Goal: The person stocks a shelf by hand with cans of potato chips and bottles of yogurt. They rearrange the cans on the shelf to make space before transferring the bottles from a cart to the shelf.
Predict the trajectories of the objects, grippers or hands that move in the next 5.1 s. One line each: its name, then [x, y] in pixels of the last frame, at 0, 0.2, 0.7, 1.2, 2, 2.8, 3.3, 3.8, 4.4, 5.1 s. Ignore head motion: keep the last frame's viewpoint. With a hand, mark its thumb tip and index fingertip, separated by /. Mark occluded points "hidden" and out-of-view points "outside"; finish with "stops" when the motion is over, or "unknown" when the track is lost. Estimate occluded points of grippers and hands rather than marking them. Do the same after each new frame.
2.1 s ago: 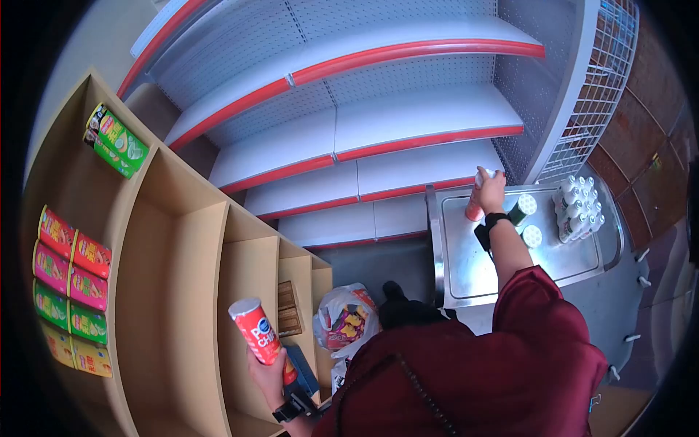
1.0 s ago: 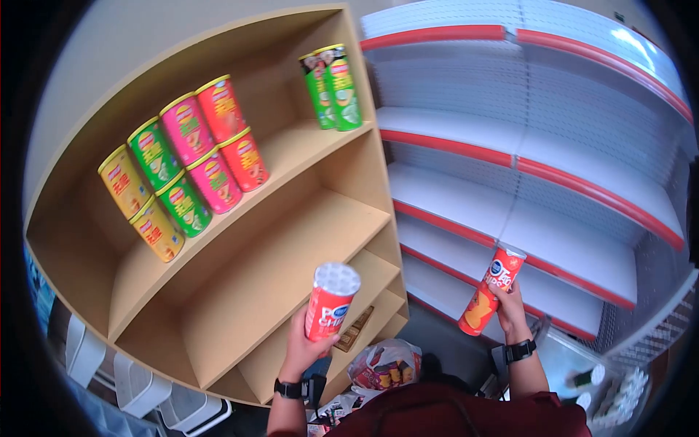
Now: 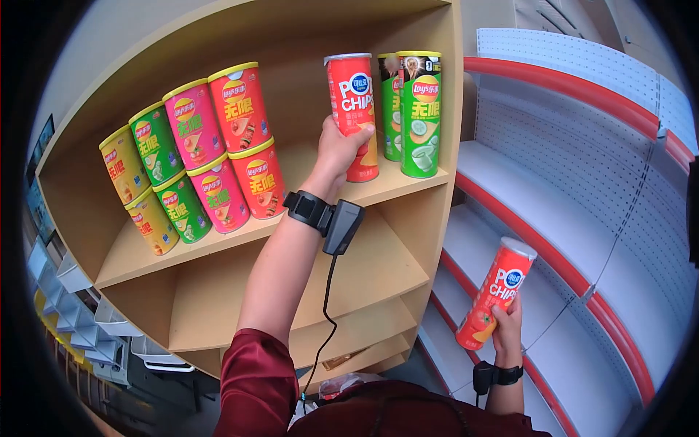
tall red chips can: [353, 116] [355, 115] [351, 115] [313, 120] [289, 128] stops
tall red chips can: [496, 295] [492, 268] [472, 263] [465, 266] [359, 123] [313, 132] stops
short red Lay's can with yellow lid: [240, 107] [240, 107] [240, 107] [240, 107] [240, 107] [240, 107] [240, 107] [248, 101] [207, 204] [117, 278]
short red Lay's can with yellow lid: [260, 180] [260, 180] [260, 180] [260, 180] [260, 180] [260, 180] [260, 180] [261, 182] [250, 291] [166, 335]
left hand: [370, 124]/[354, 117] [372, 124]/[359, 118] [365, 127]/[341, 111] [326, 130]/[281, 117] [330, 160]/[302, 134] [189, 280]/[170, 270] [171, 309]/[151, 299] [155, 327]/[137, 318] [222, 322]/[189, 278] [168, 344]/[145, 306]
right hand: [495, 303]/[502, 282] [494, 282]/[497, 259] [478, 274]/[475, 255] [473, 277]/[467, 255] [351, 141]/[364, 110] [310, 142]/[331, 113] [249, 196]/[277, 145] [243, 188]/[284, 138] [239, 307]/[266, 241] [167, 362]/[169, 303]

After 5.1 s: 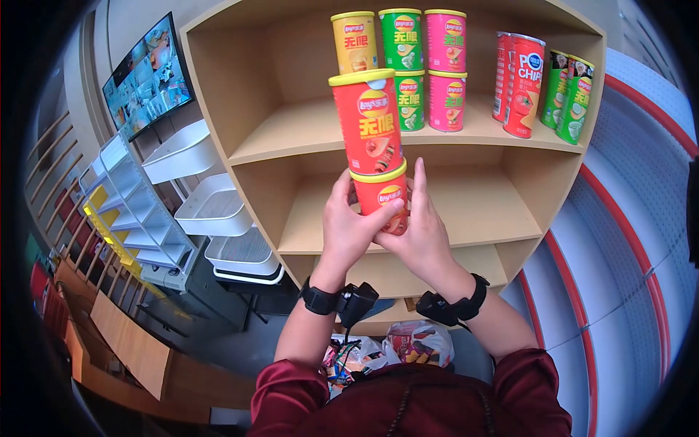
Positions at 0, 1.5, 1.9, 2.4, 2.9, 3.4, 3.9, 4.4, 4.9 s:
short red Lay's can with yellow lid: [367, 122] [308, 52] [311, 51] stops
short red Lay's can with yellow lid: [382, 199] [319, 112] stops
left hand: [399, 203]/[366, 166] [326, 102]/[315, 90] [328, 101]/[318, 88] [311, 66]/[310, 63] [313, 69]/[313, 68] [288, 97]/[276, 87] [324, 268]/[321, 265] [379, 273]/[379, 272] [434, 280]/[435, 274]
right hand: [371, 229]/[425, 160] [460, 211]/[498, 170] [460, 216]/[495, 175] [462, 218]/[496, 176] [470, 219]/[504, 182] [492, 239]/[528, 210] [542, 334]/[571, 322] [550, 415]/[570, 410] unknown

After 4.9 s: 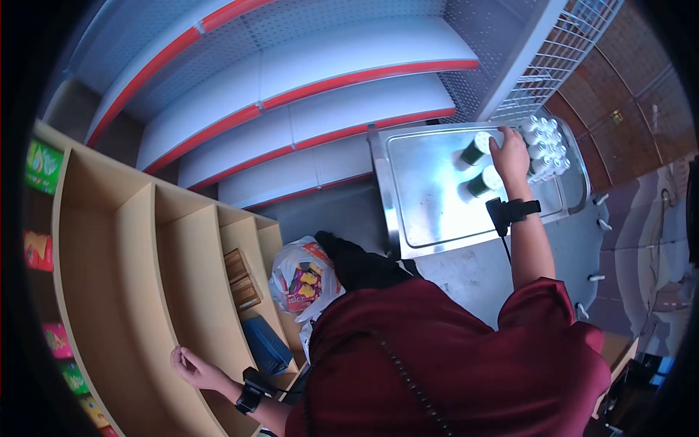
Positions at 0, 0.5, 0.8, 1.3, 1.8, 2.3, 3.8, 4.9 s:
short green chips can with white lid: [483, 182] [483, 182] [470, 155] hidden hidden hidden [482, 186] [451, 179]
left hand: [181, 350]/[177, 347] [172, 330]/[167, 326] [179, 347]/[176, 344] [201, 379]/[199, 379] [223, 428]/[220, 429] outside outside [414, 419]/[412, 419]
right hand: [491, 140]/[500, 129] [489, 167]/[512, 156] [473, 143]/[491, 122] [463, 168]/[468, 145] [448, 164]/[455, 136] [434, 151]/[440, 131] [470, 171]/[486, 141] [445, 170]/[459, 134]

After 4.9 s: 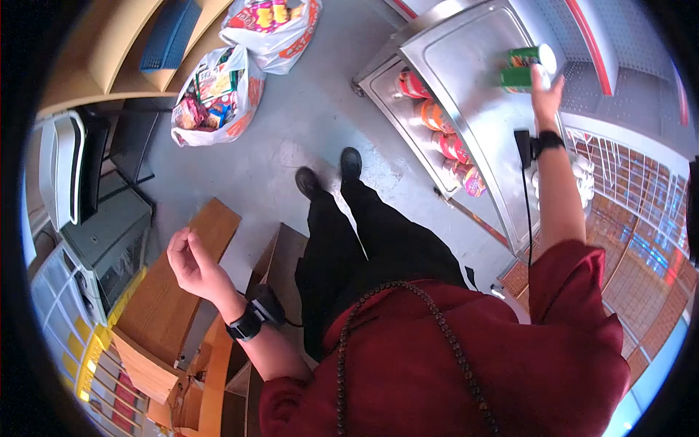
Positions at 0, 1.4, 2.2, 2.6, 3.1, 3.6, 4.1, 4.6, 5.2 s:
short green chips can with white lid: [523, 78] [530, 83] [526, 64] [524, 55] [577, 98] hidden hidden hidden hidden
short green chips can with white lid: [530, 58] [530, 58] hidden hidden [596, 86] hidden hidden hidden hidden
right hand: [529, 68]/[562, 77] [556, 88]/[580, 95] [519, 57]/[541, 54] [533, 51]/[553, 46] [610, 98]/[619, 103] unknown

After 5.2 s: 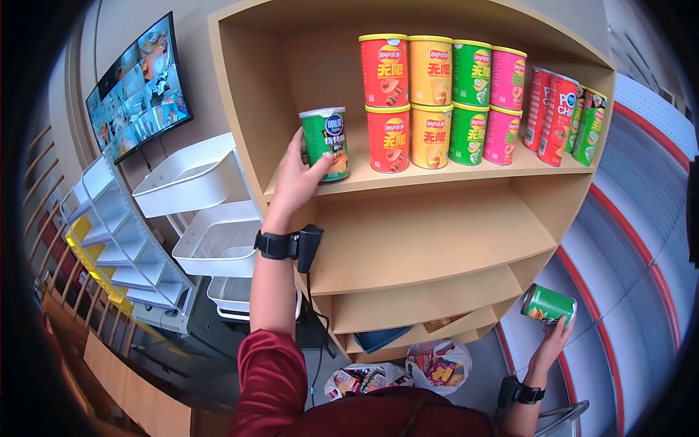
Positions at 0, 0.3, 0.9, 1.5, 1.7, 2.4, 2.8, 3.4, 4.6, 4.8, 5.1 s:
short green chips can with white lid: [325, 144] [331, 143] [341, 141] [342, 143] [342, 143] [342, 143] [342, 143] [342, 143] [344, 146] [338, 145] [330, 146]
short green chips can with white lid: [548, 306] [541, 298] [537, 305] [508, 310] [456, 323] [290, 82] [333, 73] [335, 76] [334, 77] [326, 77] [316, 78]
left hand: [332, 154]/[304, 131] [347, 166]/[318, 135] [352, 166]/[329, 131] [343, 161]/[310, 125] [371, 253]/[357, 226] [310, 102]/[283, 82] [342, 80]/[322, 72] [329, 83]/[335, 80] [347, 101]/[322, 88] [344, 103]/[320, 89] [332, 105]/[305, 94]
right hand: [565, 317]/[571, 308] [559, 310]/[565, 300] [555, 315]/[560, 305] [527, 315]/[532, 301] [474, 323]/[480, 301] [463, 340]/[469, 317] [491, 342]/[496, 325] [493, 336]/[496, 323] [492, 340]/[494, 327] [490, 341]/[493, 326] [477, 298]/[484, 274]

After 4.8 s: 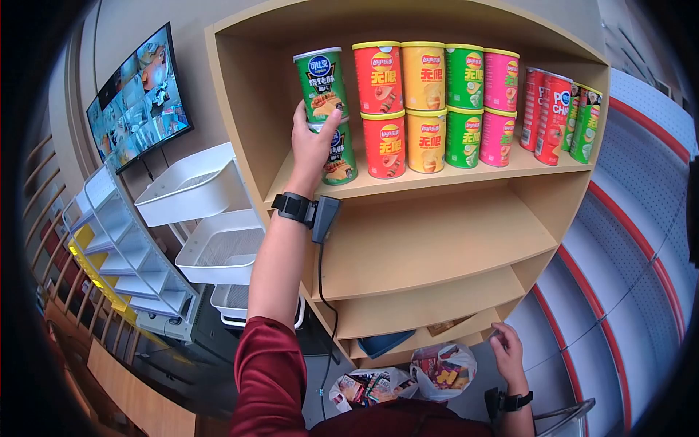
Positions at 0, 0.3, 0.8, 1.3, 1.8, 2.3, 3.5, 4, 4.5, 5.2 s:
short red Lay's can with yellow lid: [378, 79] [378, 79] [378, 79] [374, 79] [365, 79] [365, 80] [352, 80] stops
short red Lay's can with yellow lid: [384, 145] [384, 145] [385, 145] [379, 144] [372, 144] [372, 143] [360, 143] stops
short green chips can with white lid: [321, 86] [313, 87] [312, 88] [314, 88] [314, 87] [313, 88] stops
left hand: [339, 111]/[317, 98] [328, 113]/[302, 103] [330, 114]/[315, 105] [331, 114]/[318, 106] [332, 114]/[317, 105] [345, 137]/[305, 112] [337, 136]/[304, 116] [336, 134]/[307, 116] [335, 133]/[312, 116] [337, 135]/[305, 116]
right hand: [491, 342]/[495, 327] [477, 299]/[483, 275] [387, 167]/[417, 142] [373, 169]/[405, 146] [365, 170]/[398, 145] [363, 170]/[398, 144] [353, 173]/[384, 148] stops

